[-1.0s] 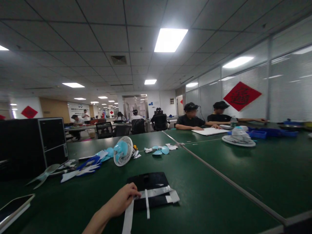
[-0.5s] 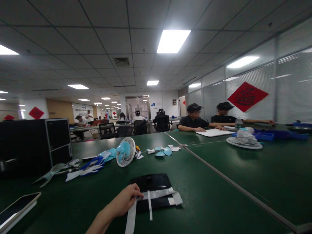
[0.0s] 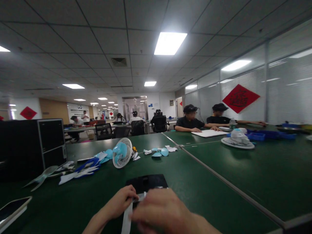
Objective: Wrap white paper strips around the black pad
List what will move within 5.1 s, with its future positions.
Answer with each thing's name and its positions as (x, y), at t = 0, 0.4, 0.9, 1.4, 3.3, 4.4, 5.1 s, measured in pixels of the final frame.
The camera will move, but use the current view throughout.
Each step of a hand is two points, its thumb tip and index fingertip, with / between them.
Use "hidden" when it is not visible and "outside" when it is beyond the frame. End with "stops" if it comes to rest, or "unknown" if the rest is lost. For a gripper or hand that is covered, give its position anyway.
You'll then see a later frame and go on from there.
black pad: (147, 185) (146, 193) (155, 187) (210, 189) (211, 190) (211, 190) (210, 174)
silvery band with white paper strips: (140, 197) (148, 195) (154, 188) (205, 185) (187, 158) (191, 158) (178, 168)
left hand: (132, 200)/(140, 203) (117, 189)/(119, 194) (109, 189)/(112, 193) (111, 190)/(113, 193) (111, 191)/(114, 192) (112, 191)/(115, 193) (114, 188)/(116, 190)
right hand: outside/(132, 226) (146, 184)/(145, 179) (157, 173)/(156, 172) (212, 173)/(213, 176) (202, 167)/(200, 165) (206, 170)/(208, 171) (218, 163)/(218, 164)

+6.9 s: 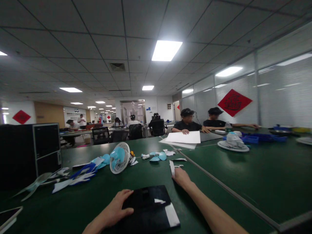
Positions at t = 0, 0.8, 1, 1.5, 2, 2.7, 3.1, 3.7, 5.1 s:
silvery band with white paper strips: (174, 168) (180, 158) (181, 155) (150, 162) (141, 182) (145, 207) stops
left hand: (133, 210)/(133, 191) (129, 206)/(131, 188) (130, 206)/(131, 188) (112, 174)/(114, 171) (121, 180)/(123, 190) (129, 212)/(124, 217) (128, 214)/(124, 218) (127, 214)/(124, 216) (132, 212)/(142, 213)

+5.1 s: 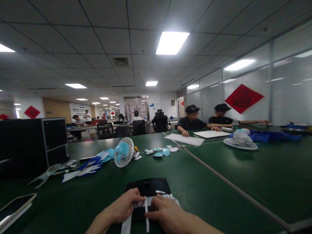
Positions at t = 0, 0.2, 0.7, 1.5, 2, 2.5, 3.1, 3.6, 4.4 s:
black pad: (148, 196) (148, 196) (148, 196) (148, 196) (148, 196) (148, 196) (148, 196) (147, 200) (157, 191)
silvery band with white paper strips: (149, 201) (149, 201) (149, 201) (149, 201) (149, 201) (149, 201) (149, 202) (149, 201) (157, 189)
left hand: (137, 204)/(146, 206) (138, 203)/(147, 205) (134, 205)/(147, 204) (134, 207)/(142, 209) (127, 209)/(134, 208) (127, 209)/(133, 209) (127, 209)/(134, 208) (126, 189)/(128, 191) (110, 187)/(111, 188)
right hand: (156, 220)/(145, 219) (156, 226)/(145, 221) (157, 233)/(147, 230) (162, 221)/(153, 204) (170, 216)/(159, 203) (171, 216)/(161, 202) (167, 207)/(161, 198) (150, 188)/(146, 183) (160, 174)/(159, 173)

